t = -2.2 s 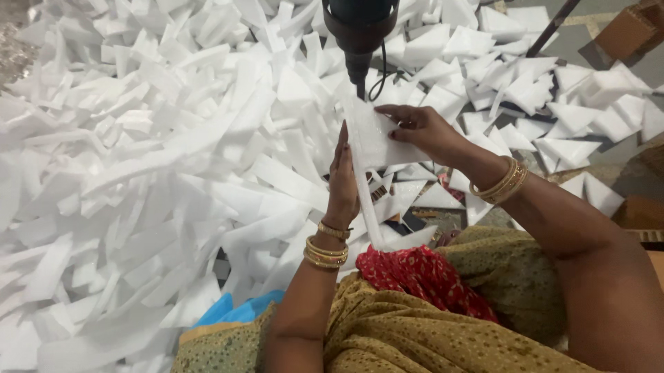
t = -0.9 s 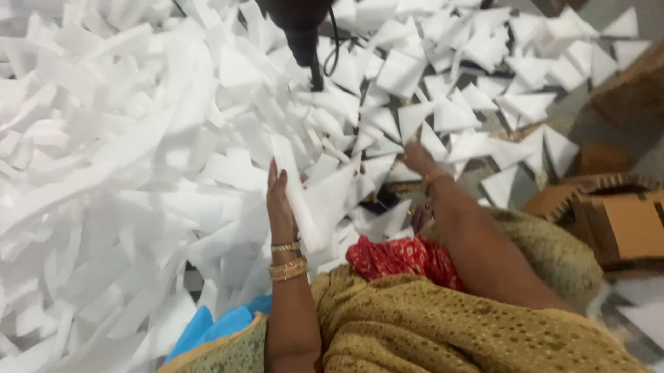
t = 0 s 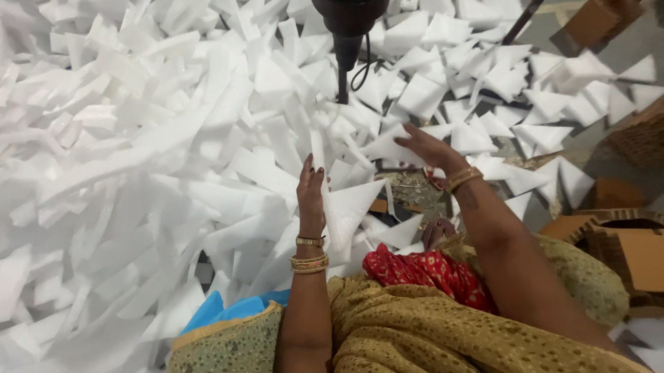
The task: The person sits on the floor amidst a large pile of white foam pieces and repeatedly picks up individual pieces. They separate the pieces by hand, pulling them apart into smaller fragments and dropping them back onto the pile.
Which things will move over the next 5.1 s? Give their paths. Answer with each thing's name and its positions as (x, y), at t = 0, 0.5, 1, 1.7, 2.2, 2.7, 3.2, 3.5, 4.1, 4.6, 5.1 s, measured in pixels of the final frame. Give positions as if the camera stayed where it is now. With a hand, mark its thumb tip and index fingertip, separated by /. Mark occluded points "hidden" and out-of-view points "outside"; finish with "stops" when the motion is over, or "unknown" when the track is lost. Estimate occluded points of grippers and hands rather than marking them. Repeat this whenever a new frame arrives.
white foam strip with attached triangle: (335, 205) (348, 207) (371, 219) (361, 208) (361, 202) (342, 142) (344, 192) (343, 196) outside hidden hidden
white foam triangle: (392, 148) (363, 155) (368, 142) (371, 170) (368, 167) (360, 99) (347, 154) (347, 162) hidden hidden hidden
left hand: (321, 173)/(312, 156) (342, 175)/(324, 151) (369, 181)/(352, 159) (342, 173)/(336, 152) (343, 168)/(336, 147) (321, 95)/(325, 78) (319, 158)/(319, 135) (318, 164)/(315, 141) (8, 228)/(2, 232) (309, 224)/(296, 205) (316, 263)/(309, 237)
right hand: (401, 150)/(405, 132) (380, 158)/(374, 128) (377, 149)/(374, 128) (380, 166)/(369, 141) (379, 158)/(367, 137) (363, 88)/(351, 73) (356, 144)/(340, 123) (351, 151)/(334, 130) (393, 127)/(387, 120) (449, 163)/(441, 147) (458, 204)/(486, 176)

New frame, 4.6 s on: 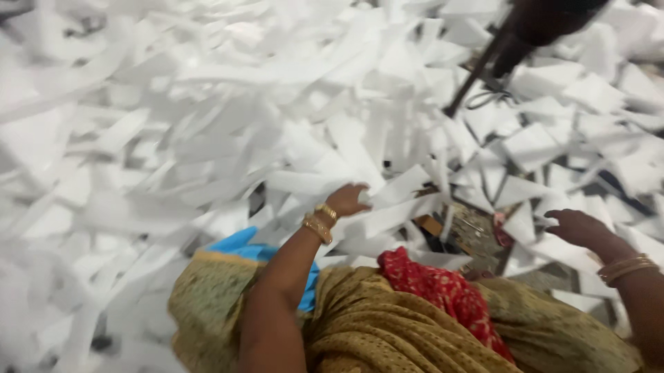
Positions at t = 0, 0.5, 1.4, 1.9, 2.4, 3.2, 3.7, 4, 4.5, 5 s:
white foam strip: hidden (383, 202) (375, 191) (400, 200) (409, 211) (408, 212) (419, 187) (435, 145) (422, 191) (415, 198)
white foam triangle: hidden hidden (494, 257) (461, 159) (440, 183) (442, 190) (456, 165) (480, 123) (459, 164) (449, 177)
left hand: (369, 208)/(366, 185) (355, 244)/(361, 219) (378, 180)/(376, 156) (399, 165)/(404, 147) (415, 184)/(415, 158) (415, 182)/(410, 155) (416, 143)/(435, 132) (446, 94)/(463, 90) (424, 148)/(434, 124) (412, 165)/(416, 134)
right hand: (538, 228)/(538, 209) (522, 273)/(569, 263) (502, 265)/(514, 243) (473, 177)/(487, 157) (435, 182)/(448, 155) (449, 187)/(446, 156) (465, 160)/(464, 133) (491, 110)/(491, 86) (471, 158)/(469, 126) (457, 174)/(454, 140)

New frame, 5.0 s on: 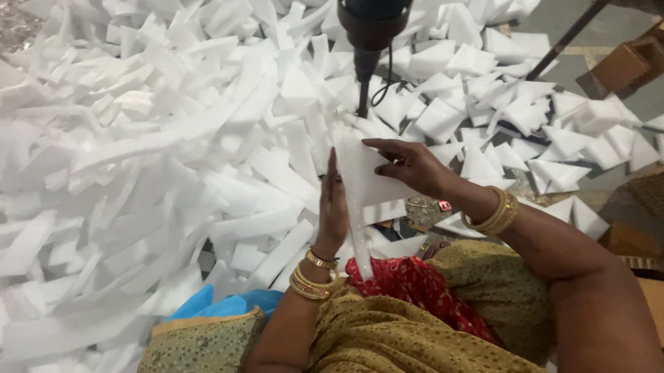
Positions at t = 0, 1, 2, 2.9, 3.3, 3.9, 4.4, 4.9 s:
white foam strip: (355, 207) (315, 191) (330, 192) (329, 203) (341, 216) (336, 239) (343, 218) (358, 199)
white foam triangle: (376, 178) (340, 210) (357, 200) (350, 226) (358, 238) (355, 256) (364, 237) (384, 223)
white foam triangle: hidden (394, 173) (347, 162) (567, 172) (608, 236) (608, 236) (608, 236) hidden
white foam triangle: hidden hidden hidden hidden hidden (476, 168) (435, 178) (397, 180)
left hand: (339, 180)/(332, 151) (316, 186)/(305, 169) (329, 174)/(317, 151) (334, 190)/(324, 175) (347, 201)/(339, 187) (341, 222)/(332, 209) (345, 207)/(337, 190) (354, 181)/(350, 163)
right hand: (381, 173)/(366, 144) (393, 183)/(394, 178) (371, 159)/(357, 137) (547, 206)/(547, 200) (509, 231)/(517, 216) (477, 171)/(493, 158) (444, 188)/(444, 178) (415, 167)/(402, 168)

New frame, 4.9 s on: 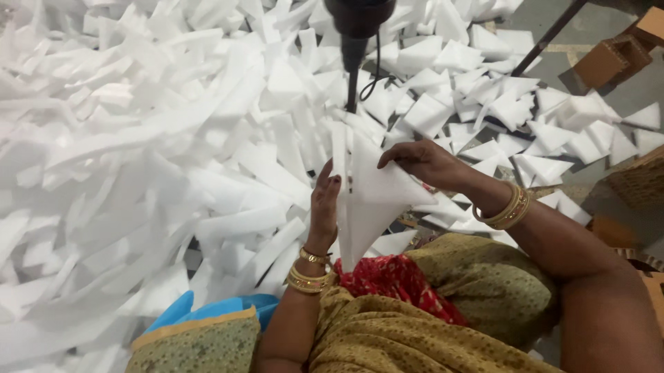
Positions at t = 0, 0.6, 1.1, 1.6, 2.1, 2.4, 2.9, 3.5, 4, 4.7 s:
white foam strip: (342, 197) (344, 204) (351, 203) (345, 141) (353, 175) (350, 191) (324, 193) hidden hidden hidden
white foam triangle: (368, 222) (371, 223) (377, 223) (376, 158) (379, 194) (378, 209) (349, 212) hidden hidden hidden
white foam triangle: (381, 178) (370, 177) (378, 175) (378, 111) (381, 142) (378, 158) (352, 169) hidden hidden hidden
left hand: (339, 179)/(334, 160) (342, 184)/(330, 157) (347, 181)/(339, 156) (340, 100)/(347, 91) (344, 142)/(340, 115) (343, 163)/(336, 135) (321, 173)/(310, 151) (96, 171)/(81, 165) (285, 218)/(271, 201) (281, 227)/(271, 204)
right hand: (399, 165)/(386, 166) (381, 174)/(367, 145) (387, 171)/(374, 146) (389, 101)/(376, 79) (394, 134)/(381, 104) (387, 153)/(371, 123) (375, 162)/(362, 142) (384, 177)/(373, 167) (443, 194)/(444, 180) (477, 238)/(492, 224)

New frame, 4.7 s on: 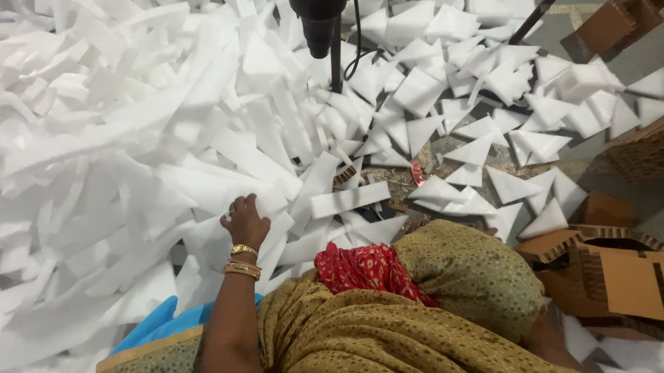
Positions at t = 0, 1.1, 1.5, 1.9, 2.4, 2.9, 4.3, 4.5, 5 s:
white foam strip: (254, 212) (315, 193) (287, 199) (285, 204) (294, 205) (298, 206) (317, 182) (320, 183) (323, 189)
white foam triangle: hidden (392, 150) (400, 104) (398, 100) hidden hidden hidden hidden hidden
white foam triangle: hidden hidden hidden hidden hidden (351, 130) (358, 138) (339, 148) (341, 163)
left hand: (265, 220)/(253, 197) (297, 167)/(299, 147) (268, 169)/(261, 153) (268, 175)/(264, 162) (287, 178)/(281, 165) (292, 179)/(285, 166) (303, 153)/(305, 140) (304, 154)/(304, 137) (317, 161)/(311, 137)
right hand: (465, 223)/(480, 208) (391, 146)/(390, 118) (375, 140)/(376, 125) (356, 144)/(365, 124) (332, 136)/(340, 99) (362, 147)/(348, 122) (367, 157)/(368, 133) (345, 173)/(342, 140) (343, 165)/(343, 135)

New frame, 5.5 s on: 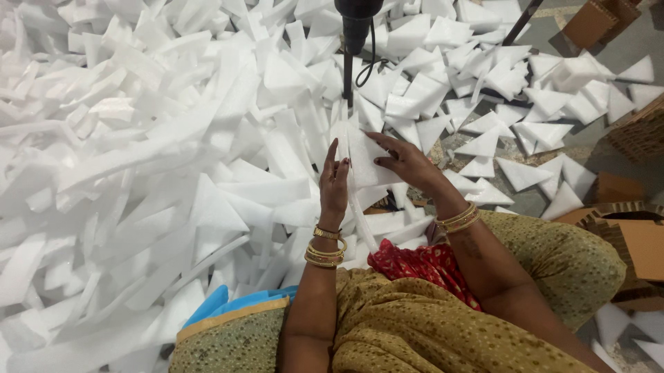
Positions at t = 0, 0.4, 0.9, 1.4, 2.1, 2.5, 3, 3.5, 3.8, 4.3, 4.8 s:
white foam strip: (351, 190) (350, 189) (350, 189) (346, 121) (358, 162) (354, 181) (325, 156) (298, 175) (309, 176) (315, 178) (323, 178)
white foam triangle: (369, 164) (369, 163) (369, 163) (361, 99) (376, 127) (367, 148) (350, 146) (330, 180) (342, 187) (343, 192) (347, 196)
white foam triangle: hidden hidden hidden hidden hidden hidden hidden (393, 179) (390, 177) (385, 133) (356, 153)
left hand: (346, 162)/(336, 140) (349, 164)/(336, 141) (345, 159)/(336, 141) (326, 92)/(332, 80) (338, 123)/(340, 101) (336, 146)/(334, 123) (311, 153)/(303, 140) (293, 158)/(282, 148) (298, 155)/(295, 142) (307, 151)/(304, 137) (319, 154)/(314, 134)
right hand: (375, 163)/(368, 133) (374, 163)/(367, 133) (374, 162)/(366, 134) (365, 95)/(357, 73) (380, 125)/(373, 101) (373, 147)/(363, 117) (366, 153)/(358, 129) (380, 154)/(380, 137) (384, 195)/(381, 188) (397, 132)/(398, 119) (362, 147)/(360, 131)

